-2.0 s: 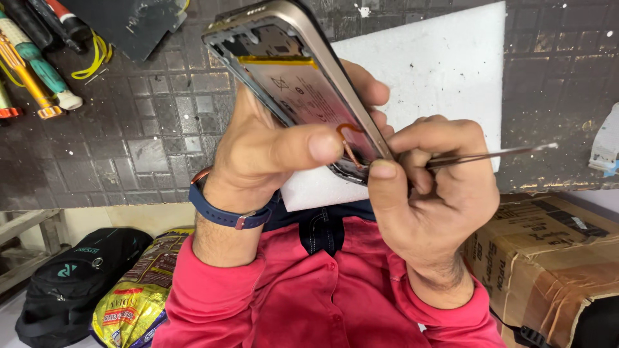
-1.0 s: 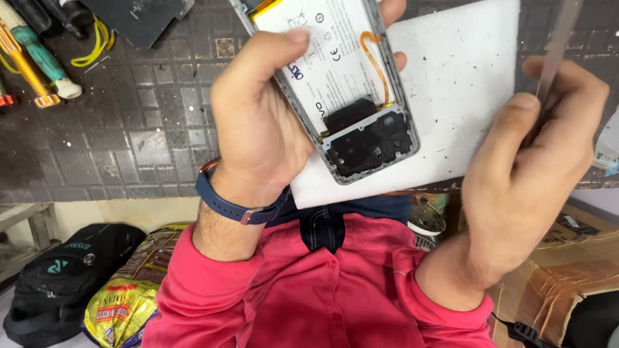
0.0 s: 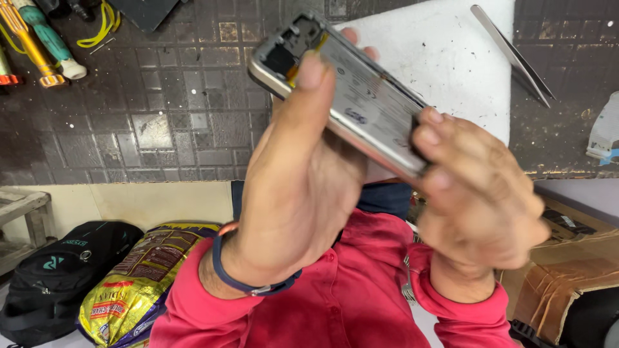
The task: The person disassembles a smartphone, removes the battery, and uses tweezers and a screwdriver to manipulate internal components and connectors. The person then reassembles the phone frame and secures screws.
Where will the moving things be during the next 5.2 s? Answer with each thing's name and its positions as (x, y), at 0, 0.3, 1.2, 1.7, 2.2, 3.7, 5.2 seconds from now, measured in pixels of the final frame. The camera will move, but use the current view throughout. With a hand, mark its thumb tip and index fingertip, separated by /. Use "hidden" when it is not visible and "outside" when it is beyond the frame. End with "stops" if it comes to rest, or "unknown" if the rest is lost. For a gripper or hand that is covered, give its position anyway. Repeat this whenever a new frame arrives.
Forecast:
opened smartphone with exposed battery: (363, 104) (387, 122) (420, 119) (422, 125) (396, 111) (459, 177) (405, 112)
left hand: (290, 84)/(336, 50) (388, 145)/(345, 40) (398, 130)/(401, 102) (403, 130)/(423, 102) (396, 140)/(347, 83) (436, 226)/(481, 192) (384, 129)/(385, 81)
right hand: (431, 159)/(428, 154) (465, 147)/(472, 130) (441, 134)/(460, 119) (422, 133)/(445, 123) (427, 135)/(450, 122) (464, 211)/(540, 167) (409, 133)/(441, 106)

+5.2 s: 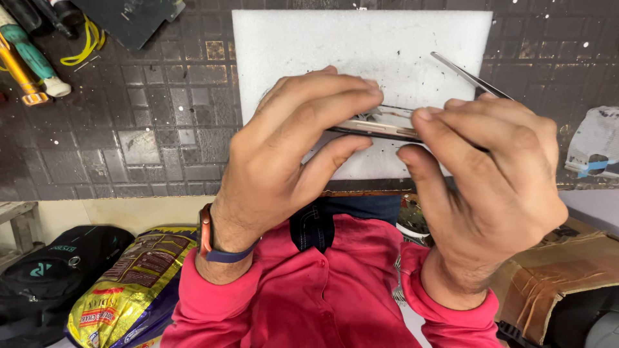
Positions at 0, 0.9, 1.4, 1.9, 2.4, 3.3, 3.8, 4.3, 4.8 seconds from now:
opened smartphone with exposed battery: (389, 124) (396, 133) (406, 119) (382, 117) (383, 116) (382, 114) (368, 105) (375, 105) (383, 104)
metal tweezers: (474, 79) (474, 79) (474, 79) (474, 79) (474, 79) (557, 135) (432, 151) (437, 143) (446, 148)
left hand: (368, 140)/(368, 96) (369, 155)/(361, 121) (328, 131)/(314, 57) (335, 102)/(323, 54) (334, 107)/(327, 83) (319, 111)/(311, 89) (310, 115)/(296, 97) (315, 117)/(302, 98) (320, 117)/(304, 99)
right hand: (393, 143)/(423, 119) (415, 157)/(430, 141) (394, 153)/(405, 174) (356, 164)/(419, 98) (377, 166)/(465, 86) (570, 142)/(552, 136) (411, 144)/(428, 144) (410, 134)/(430, 138) (422, 135)/(438, 142)

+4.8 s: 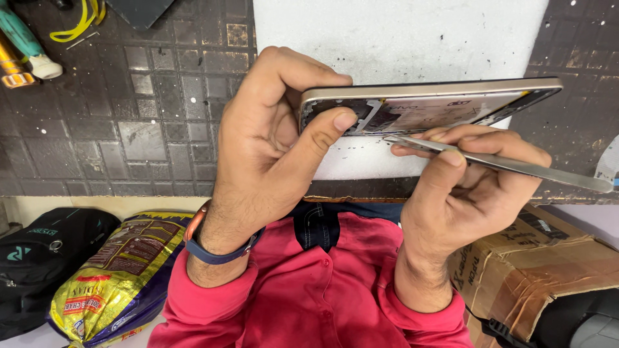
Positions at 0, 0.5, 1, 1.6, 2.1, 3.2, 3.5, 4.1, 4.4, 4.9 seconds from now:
opened smartphone with exposed battery: (426, 106) (429, 109) (428, 106) (399, 95) (423, 145) (418, 147) (416, 138) (418, 137) (423, 141) (423, 140)
metal tweezers: (493, 161) (489, 169) (501, 171) (454, 192) (507, 266) (481, 224) (490, 203) (560, 215) (575, 240) (601, 245)
left hand: (351, 116)/(335, 94) (353, 121)/(338, 97) (352, 118)/(339, 93) (313, 59)/(298, 19) (292, 75)/(329, 66) (393, 165)/(394, 140) (370, 137)/(358, 108) (369, 132)/(345, 120) (372, 135)/(348, 120) (371, 134)/(342, 123)
right hand: (457, 142)/(473, 150) (444, 147)/(462, 143) (484, 154)/(487, 157) (413, 153)/(448, 142) (450, 169)/(493, 156) (411, 161)/(449, 156) (420, 148)/(457, 135) (458, 166)/(509, 133) (488, 163)/(519, 151) (494, 163)/(526, 144)

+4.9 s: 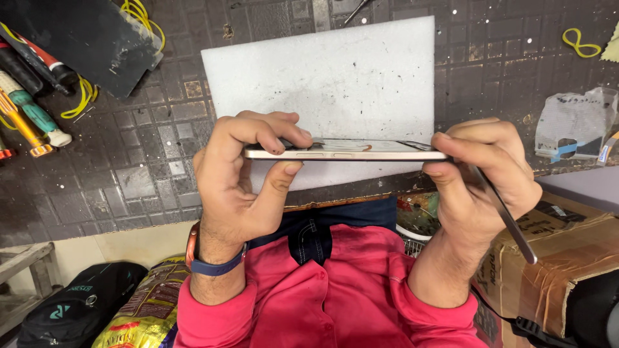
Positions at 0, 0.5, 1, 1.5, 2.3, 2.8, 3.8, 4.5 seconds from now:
opened smartphone with exposed battery: (348, 151) (348, 150) (349, 149) (358, 142) (359, 143) (352, 177) (316, 205) (269, 173)
metal tweezers: (503, 211) (496, 202) (482, 200) (476, 194) (445, 182) (535, 319) outside (380, 340)
left hand: (299, 154)/(274, 149) (302, 153)/(274, 147) (301, 158)/(276, 140) (284, 147)/(259, 133) (310, 159)/(286, 136) (301, 160)/(276, 133) (272, 187)/(207, 170) (187, 199)/(288, 127)
right hand: (418, 159)/(444, 138) (415, 149)/(445, 133) (413, 145)/(442, 134) (417, 140)/(445, 130) (405, 147)/(418, 134) (414, 222)/(455, 209) (369, 304)/(373, 324) (345, 285)/(370, 268)

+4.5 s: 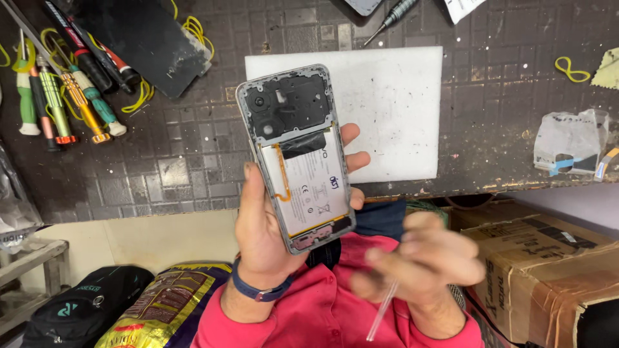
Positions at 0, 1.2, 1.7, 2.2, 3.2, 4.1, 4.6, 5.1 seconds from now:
opened smartphone with exposed battery: (297, 159) (360, 141) stops
metal tweezers: (385, 304) (465, 142) (445, 145) (458, 146) (466, 147) outside hidden hidden
white foam pad: (350, 116) (370, 84) (358, 107) (352, 120) (343, 118) stops
left hand: (241, 159)/(319, 116) (382, 126)/(380, 104) (357, 122)/(383, 81) (375, 104)/(371, 71) (113, 31)/(233, 70) (373, 144)/(349, 91) (365, 150)/(363, 77) (364, 130)/(360, 80)
right hand: (355, 259)/(379, 241) (455, 117)/(465, 115) (441, 129)/(441, 96) (441, 119)/(450, 108) (463, 123)/(461, 118) outside unknown

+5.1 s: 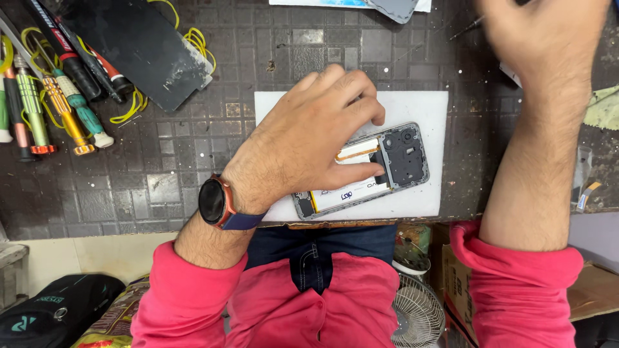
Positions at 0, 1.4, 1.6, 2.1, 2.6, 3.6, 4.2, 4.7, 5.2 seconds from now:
metal tweezers: hidden (547, 52) (542, 64) (574, 32) (577, 69) (553, 98) (582, 105) (572, 136) (565, 126)
dark grey phone back cover: (395, 8) (427, 38) (428, 44) (437, 41) (439, 46) (445, 49) (462, 52) (456, 52) (453, 57)
left hand: (373, 172)/(373, 124) (374, 108)/(385, 81) (373, 109)/(384, 86) (377, 107)/(374, 84) (375, 119)/(369, 100) (375, 122)/(361, 114) (325, 48)/(337, 65) (389, 112)/(379, 104) (376, 95)/(364, 90)

